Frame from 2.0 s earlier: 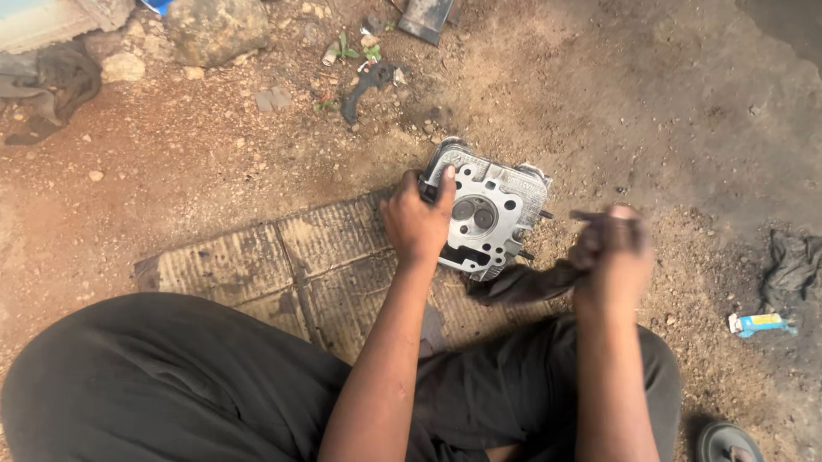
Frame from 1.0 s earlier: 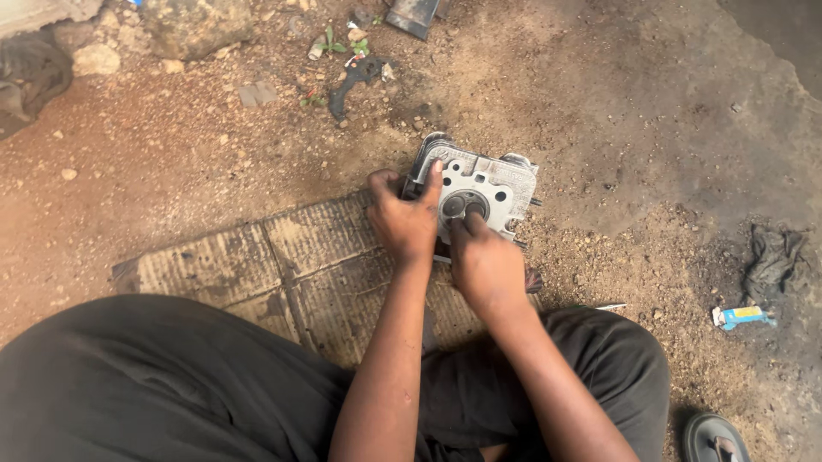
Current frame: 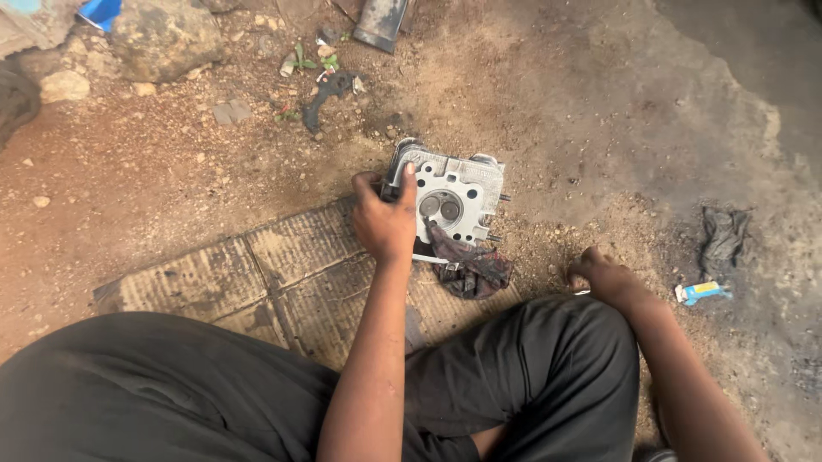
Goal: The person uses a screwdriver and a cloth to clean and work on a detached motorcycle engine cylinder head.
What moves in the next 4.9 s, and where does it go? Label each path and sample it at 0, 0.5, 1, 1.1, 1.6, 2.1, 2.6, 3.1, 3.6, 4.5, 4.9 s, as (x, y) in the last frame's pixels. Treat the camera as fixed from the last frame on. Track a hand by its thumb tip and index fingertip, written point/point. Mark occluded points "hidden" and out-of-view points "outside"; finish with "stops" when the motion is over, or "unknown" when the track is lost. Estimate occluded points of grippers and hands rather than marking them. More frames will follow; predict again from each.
green-handled screwdriver: (586, 291) (597, 281) (659, 249) (638, 244) (586, 228) (540, 232) (491, 239) (479, 215) (487, 191) (472, 191) (466, 191)
left hand: (413, 169)/(379, 181) (418, 166)/(440, 100) (406, 219)/(422, 224) (409, 226)/(413, 223) (414, 222)/(425, 222) (419, 221)/(440, 221) (422, 225)/(428, 227) (414, 219)/(451, 208) (498, 205)/(508, 181) (477, 213)/(482, 198) (472, 209)/(480, 175)
right hand: (582, 296)/(572, 277) (628, 290)/(624, 282) (634, 208)/(606, 236) (619, 199)/(590, 228) (563, 192)/(549, 220) (499, 206)/(502, 203) (456, 237)/(452, 227) (450, 227)/(451, 224) (478, 227)/(482, 217) (446, 141)/(478, 42) (415, 126)/(442, 10)

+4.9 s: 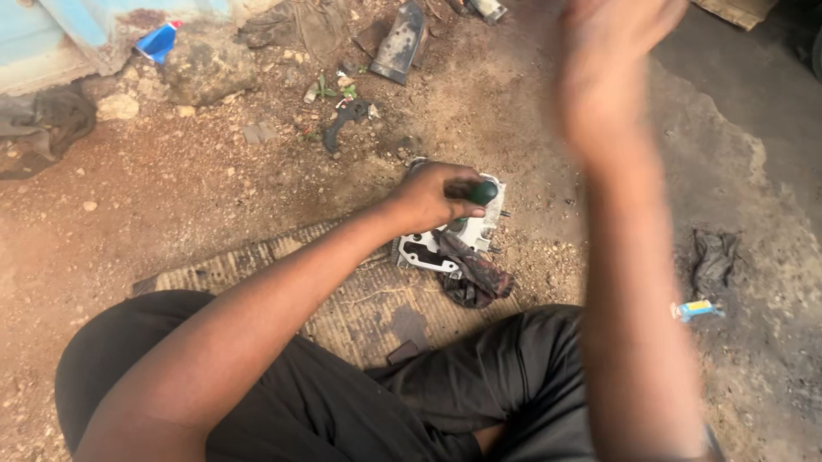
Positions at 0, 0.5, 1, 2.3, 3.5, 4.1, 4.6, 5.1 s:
silver finned cylinder head: (450, 228) (450, 228) (450, 228) (457, 213) (462, 209) stops
green-handled screwdriver: (473, 196) (477, 193) (467, 218) (467, 207) (478, 197) (482, 211) outside (709, 78)
left hand: (477, 216)/(484, 188) (480, 212)/(485, 187) (448, 208)/(450, 201) (426, 243)/(458, 229) (433, 252)/(437, 240) (433, 256)/(433, 244) (438, 261)/(458, 238) (455, 251)/(452, 237)
right hand: (432, 140)/(457, 52) (504, 98)/(527, 51) (449, 157)/(470, 104) (474, 136)/(492, 176) (502, 108)/(500, 134) (485, 163)/(503, 172) (774, 7)/(794, 11) (799, 42)/(786, 66)

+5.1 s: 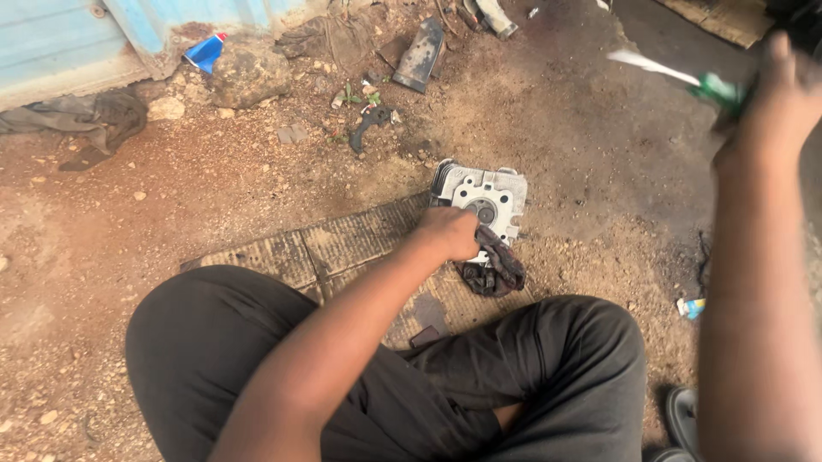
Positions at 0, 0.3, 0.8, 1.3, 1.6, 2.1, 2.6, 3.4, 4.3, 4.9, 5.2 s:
silver finned cylinder head: (479, 209) (482, 212) (482, 191) (482, 177) (481, 175) (480, 170) (478, 166) (489, 167) (503, 205) (497, 230) (499, 220)
dark greasy cloth: (495, 267) (495, 267) (487, 257) (521, 271) (512, 273) (505, 265) (504, 259) (505, 251) (502, 276) (511, 286) (531, 244)
green-handled screwdriver: (700, 85) (598, 245) stops
left hand: (469, 245)/(465, 233) (453, 174)/(435, 167) (481, 153)/(444, 136) (474, 137)/(436, 130) (471, 135)/(439, 136) (467, 129)/(442, 138) (472, 123)/(444, 133) (458, 124)/(427, 141) (490, 173)/(448, 182) (402, 185)/(427, 168) (442, 176)/(487, 167)
right hand: (778, 54)/(768, 75) (620, 238)/(619, 251) (492, 216)/(498, 202) (569, 214)/(567, 212) (534, 220)/(534, 227) (521, 215)/(515, 223) (512, 215)/(512, 225) (527, 213)/(532, 213) (535, 234)/(531, 237) (541, 242)/(536, 239) (567, 210)/(565, 205)

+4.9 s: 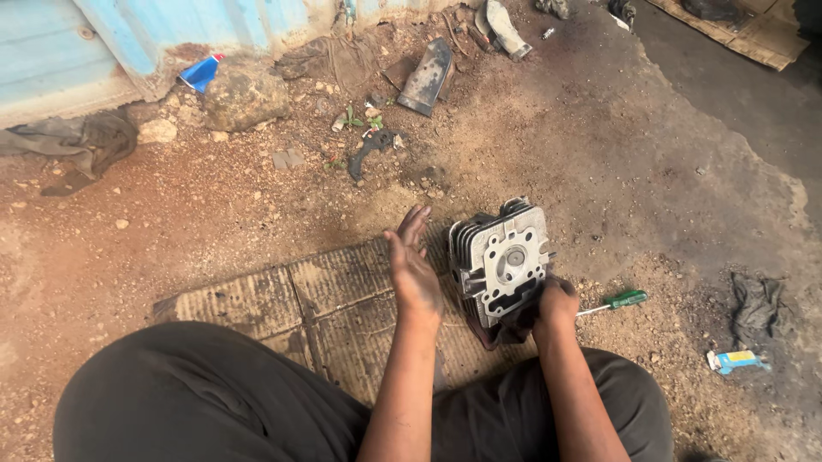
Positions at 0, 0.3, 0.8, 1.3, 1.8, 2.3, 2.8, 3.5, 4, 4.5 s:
silver finned cylinder head: (502, 263) (501, 262) (493, 246) (495, 255) (497, 267) (491, 233) (482, 222) (478, 224) (479, 225) (468, 225)
dark greasy cloth: (516, 323) (537, 288) (516, 308) (524, 292) (525, 299) (495, 309) (525, 284) (519, 277) stops
left hand: (390, 231)/(421, 208) (431, 227)/(485, 213) (491, 237)/(509, 207) (489, 240)/(512, 257) (443, 250)/(449, 229) (496, 210)/(471, 179) (484, 174)/(462, 167) (482, 174)/(457, 162) (487, 178)/(462, 168) (495, 216)/(465, 160)
right hand: (549, 280)/(544, 276) (575, 258)/(573, 252) (529, 256)/(525, 227) (548, 250)/(546, 244) (541, 247)/(537, 237) (509, 257)/(498, 255) (563, 244)/(569, 241) (503, 214)/(503, 201) (525, 227)/(489, 210) (501, 218)/(505, 211)

